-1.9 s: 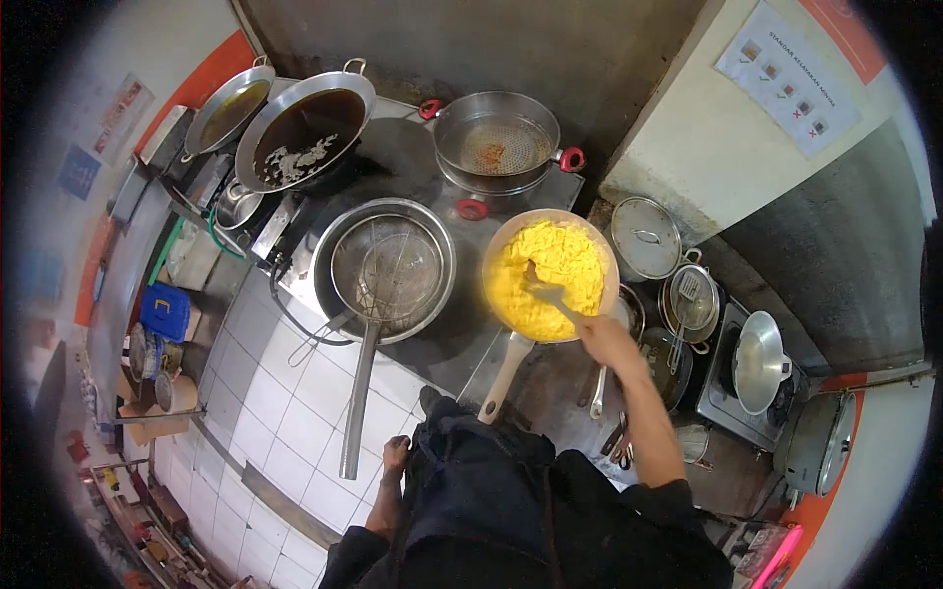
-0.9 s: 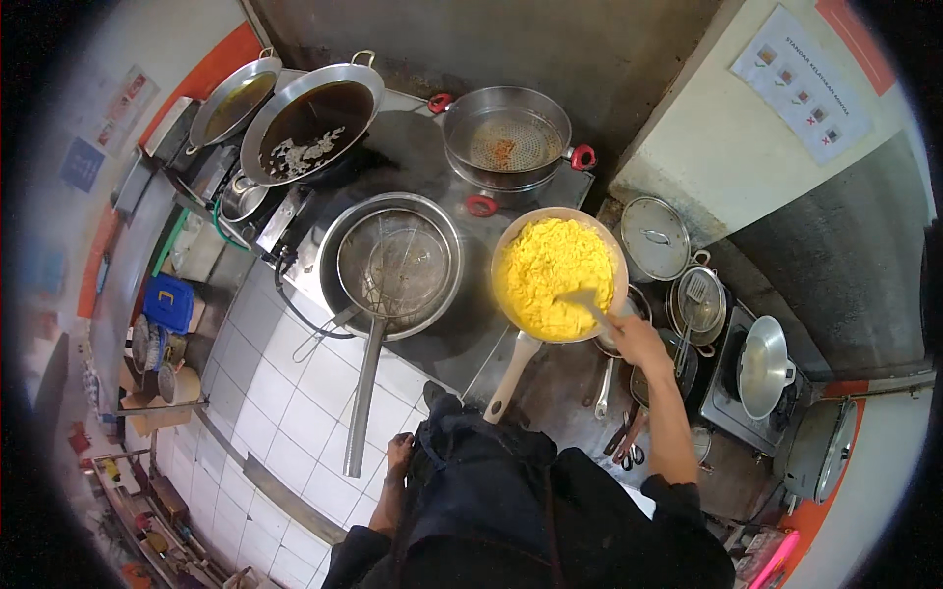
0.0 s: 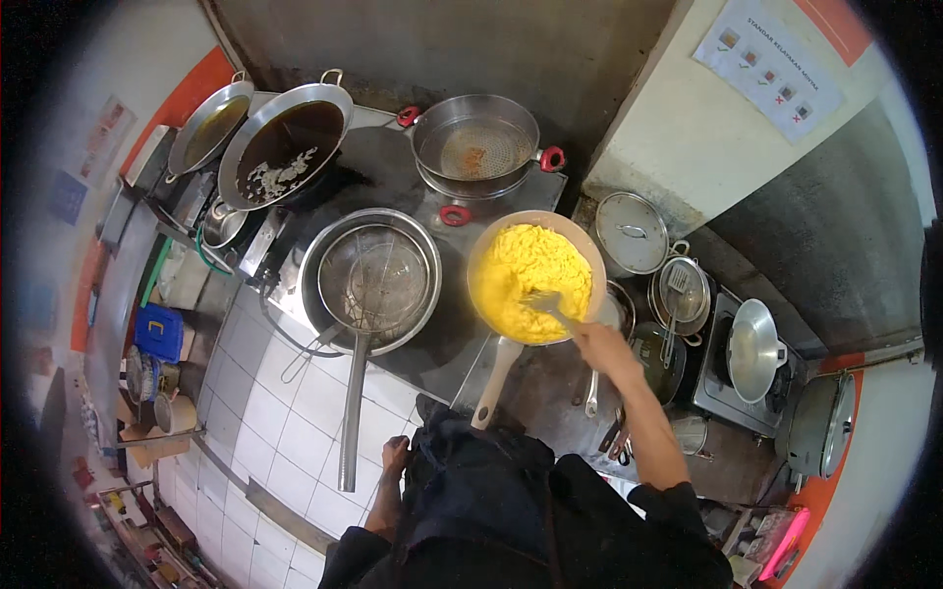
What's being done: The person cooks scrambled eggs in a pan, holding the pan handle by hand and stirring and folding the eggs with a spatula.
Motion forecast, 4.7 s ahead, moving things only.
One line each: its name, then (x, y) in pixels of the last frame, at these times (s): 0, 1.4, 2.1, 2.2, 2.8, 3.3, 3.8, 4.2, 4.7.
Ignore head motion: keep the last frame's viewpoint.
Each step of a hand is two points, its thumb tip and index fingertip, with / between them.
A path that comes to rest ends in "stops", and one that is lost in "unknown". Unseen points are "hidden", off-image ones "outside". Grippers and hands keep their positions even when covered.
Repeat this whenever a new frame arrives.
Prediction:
gray slotted spatula: (558, 315) (570, 291) (607, 308) (588, 320) (541, 289) (594, 329) (536, 268) (587, 300) (588, 269)
right hand: (572, 330)/(570, 323) (595, 294)/(584, 283) (624, 304)/(640, 309) (599, 319)/(605, 328) (560, 301)/(547, 305) (623, 326)/(616, 322) (550, 283)/(547, 285) (601, 315)/(593, 314) (587, 274)/(580, 271)

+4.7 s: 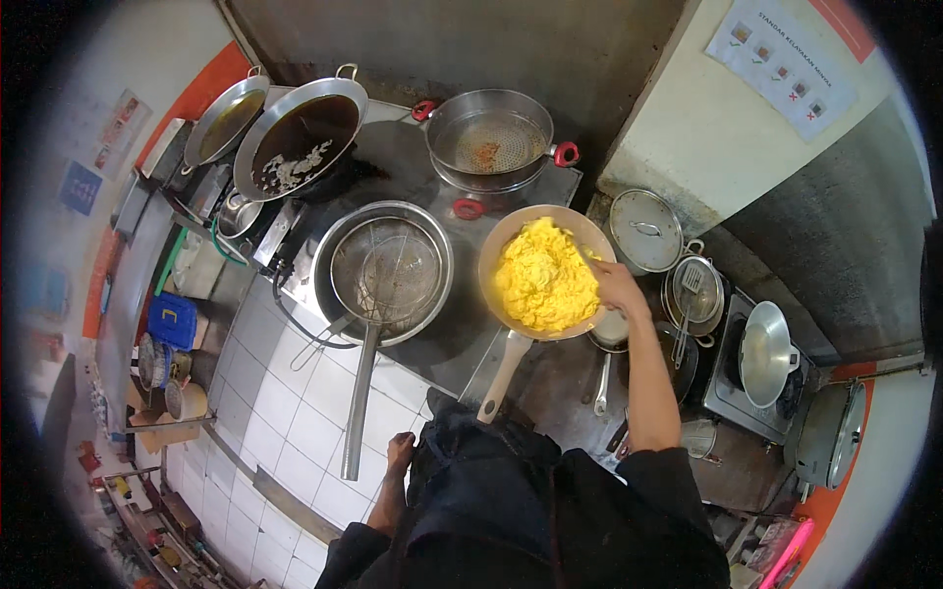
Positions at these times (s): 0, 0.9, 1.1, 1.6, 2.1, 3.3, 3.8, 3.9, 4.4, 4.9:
gray slotted spatula: (595, 265) (552, 295) (595, 301) (597, 295) (605, 288) (609, 289) (551, 334) (539, 328) (565, 309) (603, 330)
right hand: (593, 270)/(587, 266) (568, 315)/(562, 297) (603, 319)/(594, 299) (596, 312)/(591, 297) (615, 324)/(610, 311) (624, 289)/(632, 291) (555, 333)/(552, 345) (542, 328)/(534, 339) (589, 328)/(570, 321) (630, 331)/(623, 326)

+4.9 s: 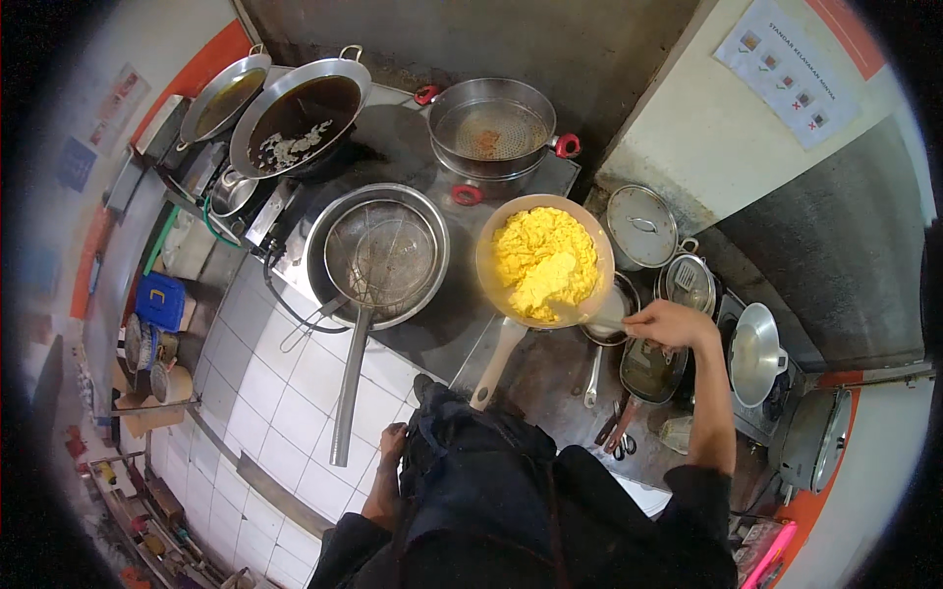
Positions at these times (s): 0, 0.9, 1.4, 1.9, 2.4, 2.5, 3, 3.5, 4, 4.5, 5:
gray slotted spatula: (600, 321) (588, 297) (567, 257) (612, 304) (549, 281) (562, 296) (592, 287) (547, 254) (603, 244) (580, 316) (552, 295)
right hand: (627, 323)/(620, 318) (604, 315)/(596, 323) (581, 278)/(581, 273) (629, 321)/(623, 306) (565, 306)/(561, 298) (582, 318)/(575, 306) (601, 320)/(603, 305) (570, 272)/(563, 259) (616, 251)/(620, 250) (591, 317)/(596, 329) (575, 304)/(568, 310)

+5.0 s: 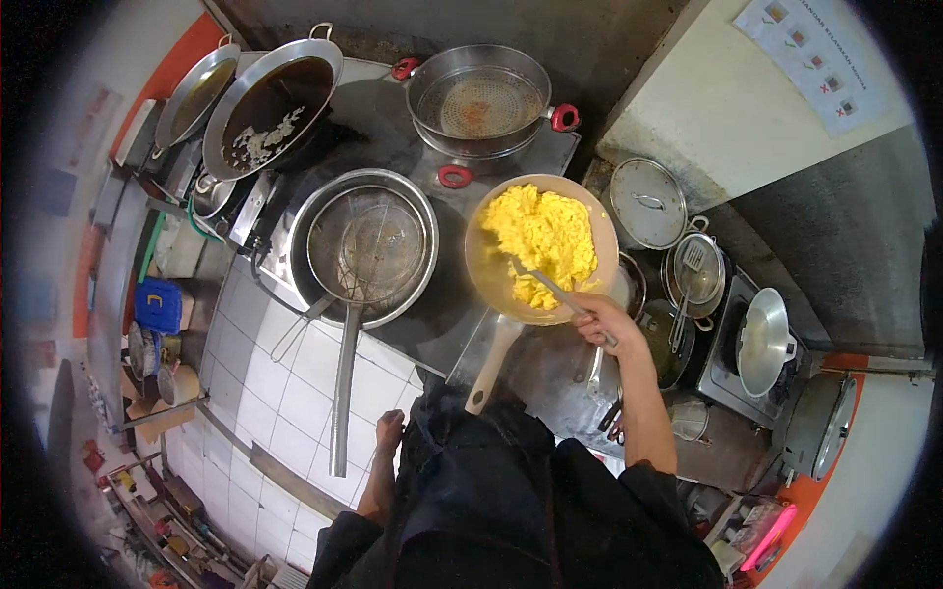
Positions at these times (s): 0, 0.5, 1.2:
gray slotted spatula: (551, 287) (601, 288) (579, 291)
right hand: (576, 298)/(568, 304) (634, 311)/(616, 303) (601, 310)/(592, 298)

